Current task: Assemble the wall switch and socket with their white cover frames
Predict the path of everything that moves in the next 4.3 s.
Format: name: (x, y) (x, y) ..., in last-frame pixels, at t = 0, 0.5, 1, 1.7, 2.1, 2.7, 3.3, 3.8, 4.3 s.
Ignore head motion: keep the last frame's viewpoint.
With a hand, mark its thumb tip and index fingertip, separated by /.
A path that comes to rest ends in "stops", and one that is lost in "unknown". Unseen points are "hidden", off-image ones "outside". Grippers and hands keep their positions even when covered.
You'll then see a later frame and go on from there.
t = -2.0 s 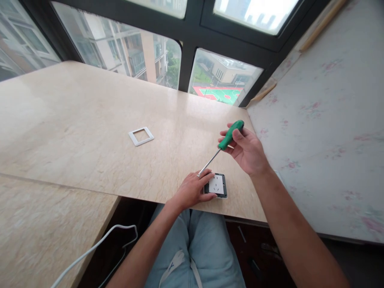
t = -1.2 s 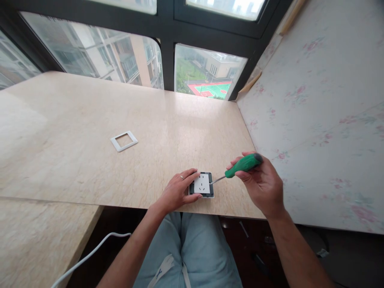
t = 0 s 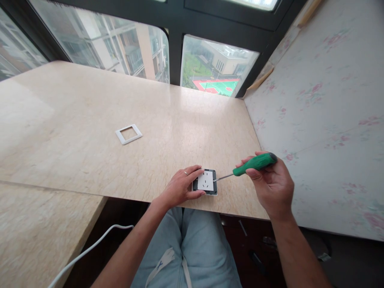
green-handled screwdriver: (248, 166) (245, 167) (239, 169) (241, 171) (241, 171) (247, 172) (245, 173) (243, 170) (242, 169)
right hand: (247, 167)/(256, 157) (232, 171)/(254, 148) (244, 170)/(243, 149) (235, 172)/(243, 162) (255, 172)/(249, 153) (238, 167)/(256, 160) (253, 173)/(257, 151) (246, 168)/(249, 154) (242, 174)/(248, 157)

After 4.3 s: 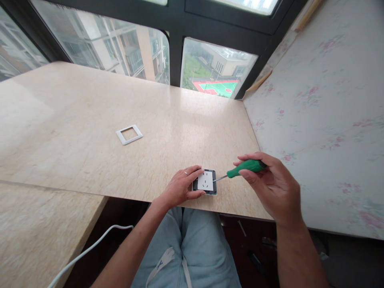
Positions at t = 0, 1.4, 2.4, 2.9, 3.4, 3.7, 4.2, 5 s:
right hand: (241, 173)/(246, 157) (237, 172)/(251, 163) (242, 169)/(251, 166) (247, 173)/(244, 158) (246, 165)/(247, 156) (238, 169)/(245, 161) (236, 171)/(245, 163) (236, 173)/(242, 163)

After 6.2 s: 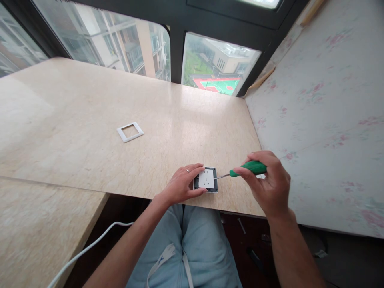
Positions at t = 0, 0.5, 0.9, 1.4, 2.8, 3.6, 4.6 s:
green-handled screwdriver: (243, 170) (240, 169) (242, 171) (241, 168) (239, 169) (242, 170) (268, 179)
left hand: (205, 190)/(206, 170) (205, 190)/(206, 170) (204, 190)/(206, 170) (204, 190)/(206, 170) (204, 190)/(206, 169) (204, 190)/(205, 170) (204, 190)/(200, 158)
right hand: (234, 169)/(246, 158) (243, 173)/(244, 157) (257, 169)/(245, 154) (251, 166)/(244, 152) (237, 174)/(244, 158) (244, 173)/(243, 156) (283, 163)/(286, 164)

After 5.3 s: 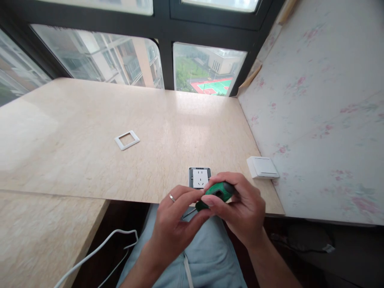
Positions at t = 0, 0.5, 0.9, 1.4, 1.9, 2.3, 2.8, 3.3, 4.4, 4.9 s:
green-handled screwdriver: (213, 196) (151, 158) (174, 151) (179, 154) (179, 154) (180, 155) (185, 157) (190, 160) (191, 162) (195, 166)
left hand: (213, 210)/(210, 199) (159, 163)/(157, 160) (179, 156)/(179, 154) (184, 159)/(184, 158) (183, 160)/(184, 157) (183, 161)/(184, 158) (186, 164)/(190, 159) (200, 166)/(193, 154) (184, 152)/(201, 153) (188, 150)/(204, 163)
right hand: (203, 194)/(211, 182) (195, 191)/(196, 166) (196, 190)/(195, 172) stops

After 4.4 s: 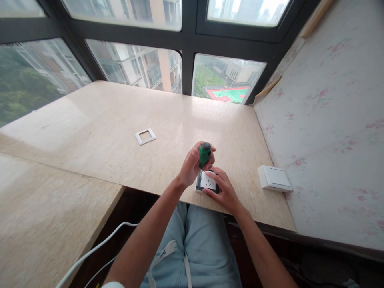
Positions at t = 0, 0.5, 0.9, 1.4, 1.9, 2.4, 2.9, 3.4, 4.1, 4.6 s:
green-handled screwdriver: (203, 158) (206, 162) (207, 161) (208, 159) (203, 157) (204, 158) (211, 162) (206, 158) (208, 160) (204, 160)
left hand: (198, 148)/(212, 153) (202, 147)/(215, 162) (206, 150)/(211, 156) (209, 158)/(213, 154) (189, 140)/(211, 161) (197, 143)/(211, 158) (206, 150)/(213, 162) (203, 154)/(209, 155) (204, 151)/(209, 160) (188, 142)/(207, 168)

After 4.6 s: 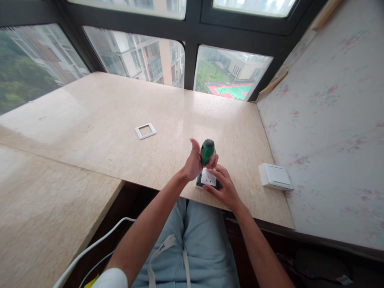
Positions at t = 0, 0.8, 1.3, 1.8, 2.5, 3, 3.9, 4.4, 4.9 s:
left hand: (190, 137)/(209, 164) (197, 146)/(211, 157) (194, 136)/(209, 162) (192, 139)/(205, 147) (204, 140)/(217, 147) (211, 146)/(214, 149) (208, 145)/(219, 154) (211, 143)/(215, 163) (208, 147)/(208, 156)

